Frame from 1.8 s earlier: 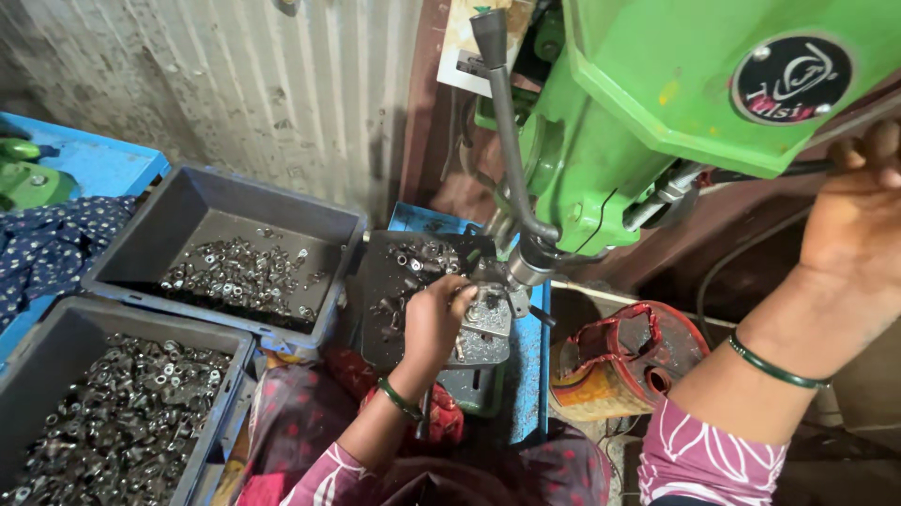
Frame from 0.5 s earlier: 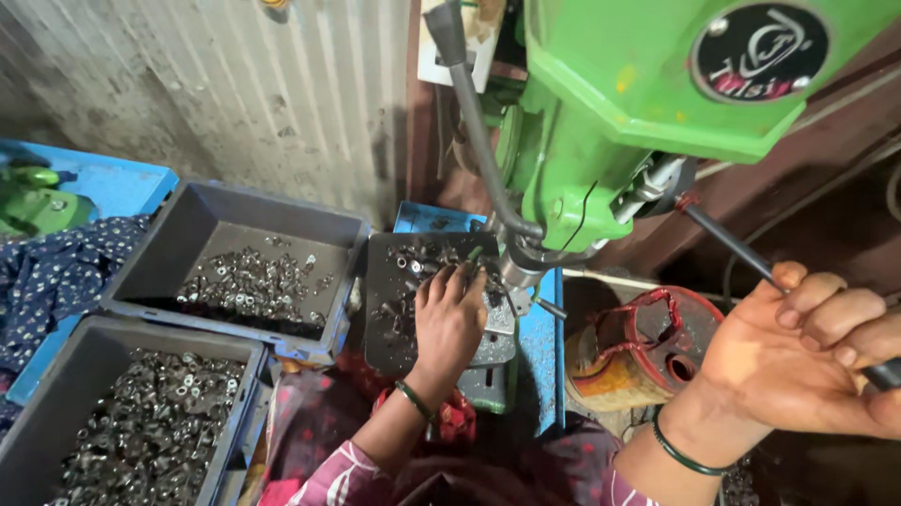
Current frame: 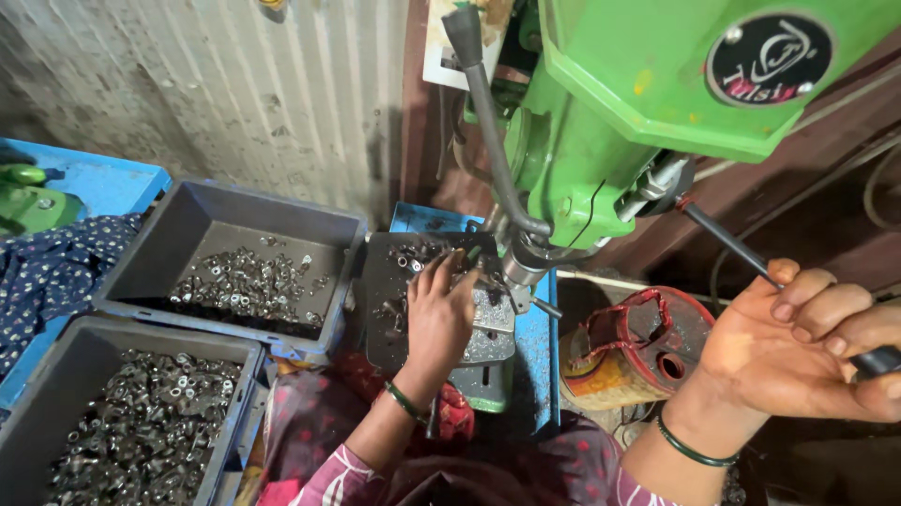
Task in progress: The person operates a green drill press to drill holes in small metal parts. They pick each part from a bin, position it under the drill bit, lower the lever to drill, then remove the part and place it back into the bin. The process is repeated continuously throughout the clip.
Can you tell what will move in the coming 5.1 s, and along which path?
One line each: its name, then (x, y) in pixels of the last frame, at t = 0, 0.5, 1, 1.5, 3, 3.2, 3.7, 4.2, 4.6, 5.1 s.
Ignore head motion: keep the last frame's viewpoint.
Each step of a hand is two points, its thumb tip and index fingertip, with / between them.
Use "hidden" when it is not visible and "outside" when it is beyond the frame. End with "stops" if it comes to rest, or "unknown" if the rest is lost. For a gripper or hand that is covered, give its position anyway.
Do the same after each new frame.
black drill press feed lever: (757, 264) (790, 166) (790, 163) (791, 165) (776, 222) (756, 262) (752, 264) (795, 146) stops
small metal part: hidden hidden (450, 262) (482, 275) (496, 284) stops
left hand: (471, 294)/(477, 266) (380, 264)/(366, 243) (451, 268)/(456, 252) (469, 275)/(472, 259) (475, 296)/(484, 275) (475, 295)/(485, 275) (480, 298)/(485, 273) (480, 281)/(471, 282) (482, 296)/(473, 283) (484, 298)/(479, 288)
right hand: outside/(824, 346) outside/(865, 196) outside/(871, 194) outside/(877, 193) outside/(851, 303) outside/(825, 345) outside/(815, 357) outside outside/(895, 173) outside/(884, 173)

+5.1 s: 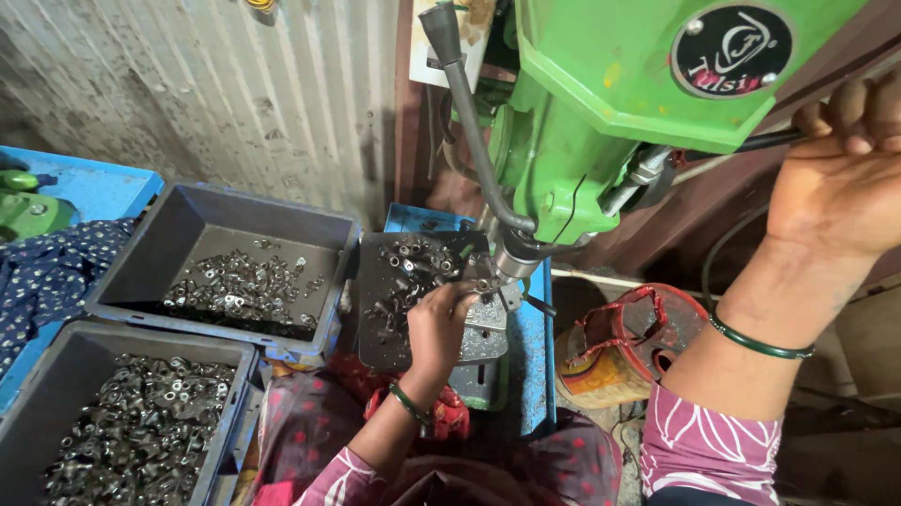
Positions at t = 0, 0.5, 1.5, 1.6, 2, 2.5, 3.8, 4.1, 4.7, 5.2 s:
black drill press feed lever: (774, 138) (746, 232) (757, 203) (760, 165) (761, 153) (764, 153) (734, 257) (767, 170) (769, 146) (746, 229)
small metal part: (486, 287) (485, 285) (473, 289) (467, 288) hidden hidden hidden hidden hidden hidden
small metal part: hidden hidden hidden hidden hidden (468, 294) (487, 282) stops
left hand: (475, 297)/(470, 287) (478, 307)/(475, 276) (460, 297)/(457, 274) (459, 290)/(455, 273) (425, 315)/(416, 290) (462, 308)/(457, 286) (478, 291)/(476, 277) (477, 282)/(471, 282) (469, 296)/(465, 284) (474, 303)/(474, 270)
right hand: outside/(862, 166) (895, 330)/(816, 311) (900, 266)/(829, 263) outside/(836, 216) (894, 159)/(825, 182) outside/(839, 187) (883, 378)/(799, 343) outside/(862, 233) outside/(860, 180) (876, 326)/(806, 305)

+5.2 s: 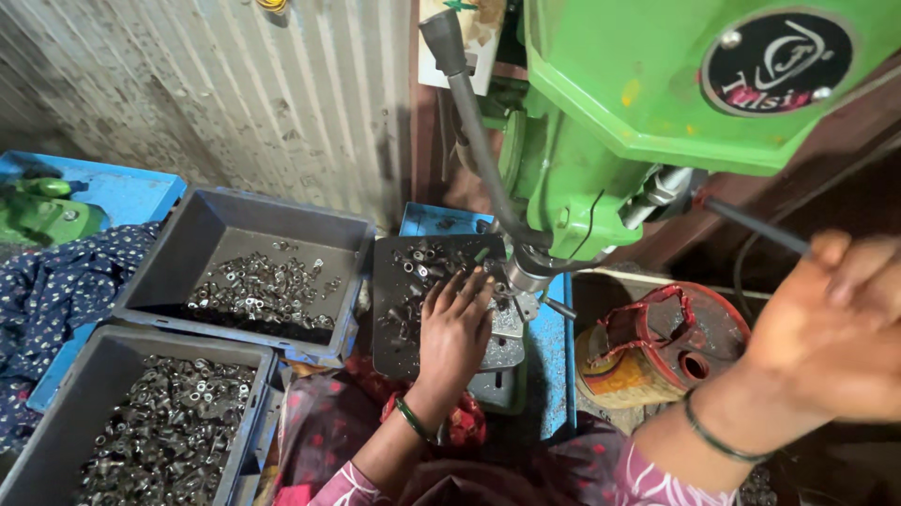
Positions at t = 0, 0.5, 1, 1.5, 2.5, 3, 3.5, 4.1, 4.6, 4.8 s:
black drill press feed lever: (786, 239) (768, 270) (811, 181) (805, 163) (806, 166) (768, 265) (764, 266) (811, 123) stops
left hand: (489, 313)/(489, 280) (485, 310)/(490, 276) (474, 296)/(472, 283) (446, 321)/(447, 304) (494, 309)/(482, 304) (493, 301)/(477, 276) (452, 291)/(437, 269) (480, 295)/(476, 293) (496, 307)/(489, 296) (497, 307)/(490, 295)
right hand: outside/(855, 325) outside/(832, 376) outside outside/(884, 198) outside/(900, 196) outside/(852, 355) outside/(840, 359) outside outside outside

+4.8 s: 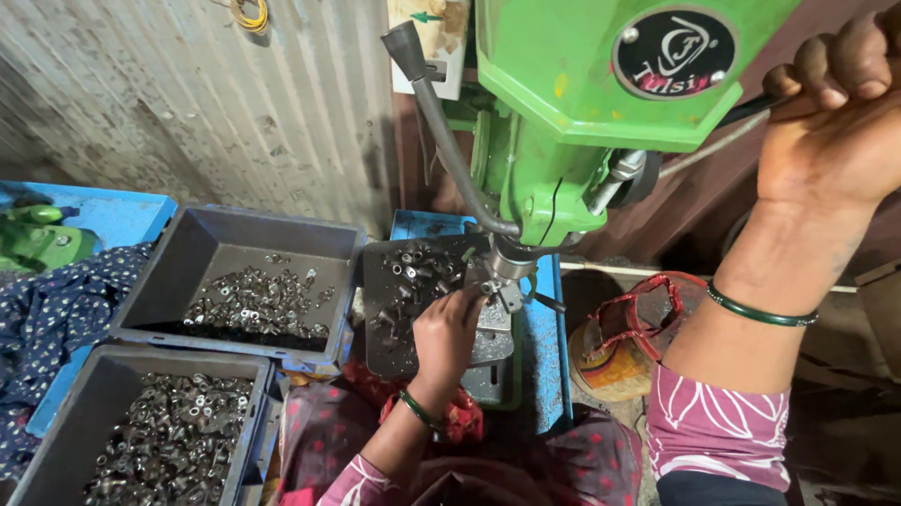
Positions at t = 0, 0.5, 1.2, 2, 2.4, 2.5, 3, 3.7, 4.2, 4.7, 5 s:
black drill press feed lever: (752, 107) (738, 200) (721, 241) (756, 128) (754, 130) (754, 131) (749, 132) (746, 142) (724, 238) (728, 243) (751, 153)
small metal part: hidden hidden hidden hidden (430, 327) (435, 314) (481, 289) stops
left hand: (482, 301)/(475, 290) (476, 295)/(477, 282) (472, 295)/(477, 280) (441, 352)/(428, 326) (445, 338)/(429, 315) (452, 327)/(436, 302) (482, 301)/(463, 278) (479, 306)/(474, 284) (481, 311)/(476, 273) (407, 295)/(388, 267) (443, 276)/(435, 275)
right hand: outside/(868, 97) outside/(858, 270) outside/(796, 329) outside/(833, 150) outside/(841, 153) outside/(842, 152) outside/(852, 149) outside/(846, 165) (896, 370)/(797, 327) (893, 374)/(801, 328) outside/(861, 176)

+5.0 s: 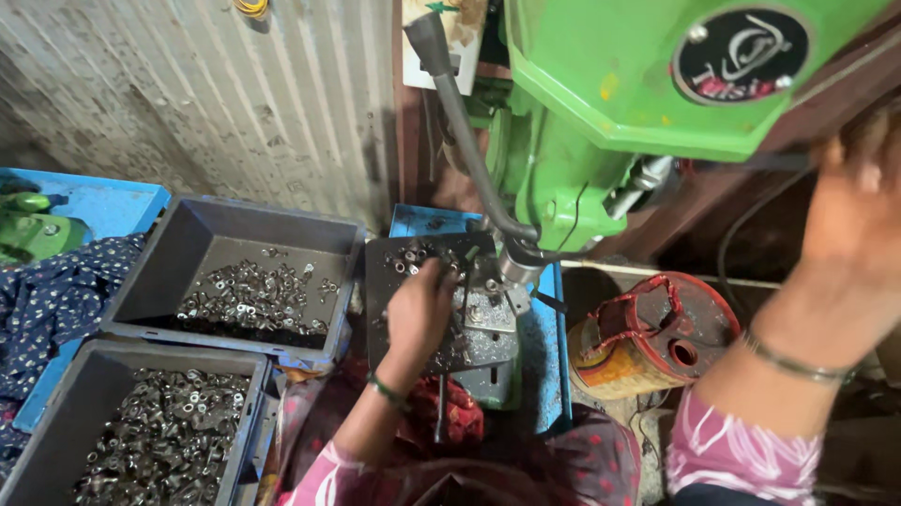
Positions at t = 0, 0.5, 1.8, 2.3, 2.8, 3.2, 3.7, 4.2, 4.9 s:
black drill press feed lever: (774, 162) (785, 99) (741, 255) (749, 252) (815, 80) (757, 251) hidden hidden hidden
small metal part: hidden hidden hidden hidden hidden hidden hidden (454, 344) (466, 316)
left hand: (450, 278)/(441, 276) (464, 300)/(463, 285) (476, 302)/(484, 280) (488, 298)/(487, 282) (488, 298)/(484, 282) (486, 295)/(483, 281) (436, 286)/(436, 278) (469, 350)/(452, 324) (473, 328)/(466, 296)
right hand: outside/(888, 189) outside/(894, 81) outside/(835, 365) outside/(843, 358) outside outside/(847, 361) unknown

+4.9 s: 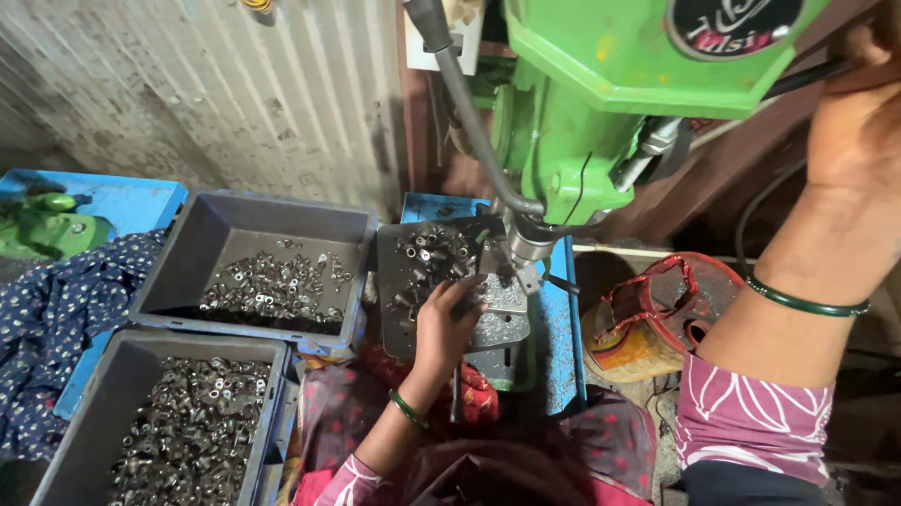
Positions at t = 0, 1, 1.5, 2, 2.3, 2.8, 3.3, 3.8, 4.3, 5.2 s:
black drill press feed lever: hidden hidden hidden hidden (743, 219) (748, 215) (792, 80) (785, 84) (787, 84) (743, 221)
small metal part: (476, 298) (502, 272) (504, 267) (508, 268) (508, 270) (505, 266) (500, 270) (508, 274) stops
left hand: (483, 310)/(475, 278) (509, 279)/(489, 258) (503, 280)/(492, 259) (511, 295)/(492, 255) (509, 294)/(491, 251) (469, 279)/(461, 268) (477, 281)/(474, 272) (485, 292)/(488, 273) (488, 281)/(491, 266) (489, 291)/(491, 256)

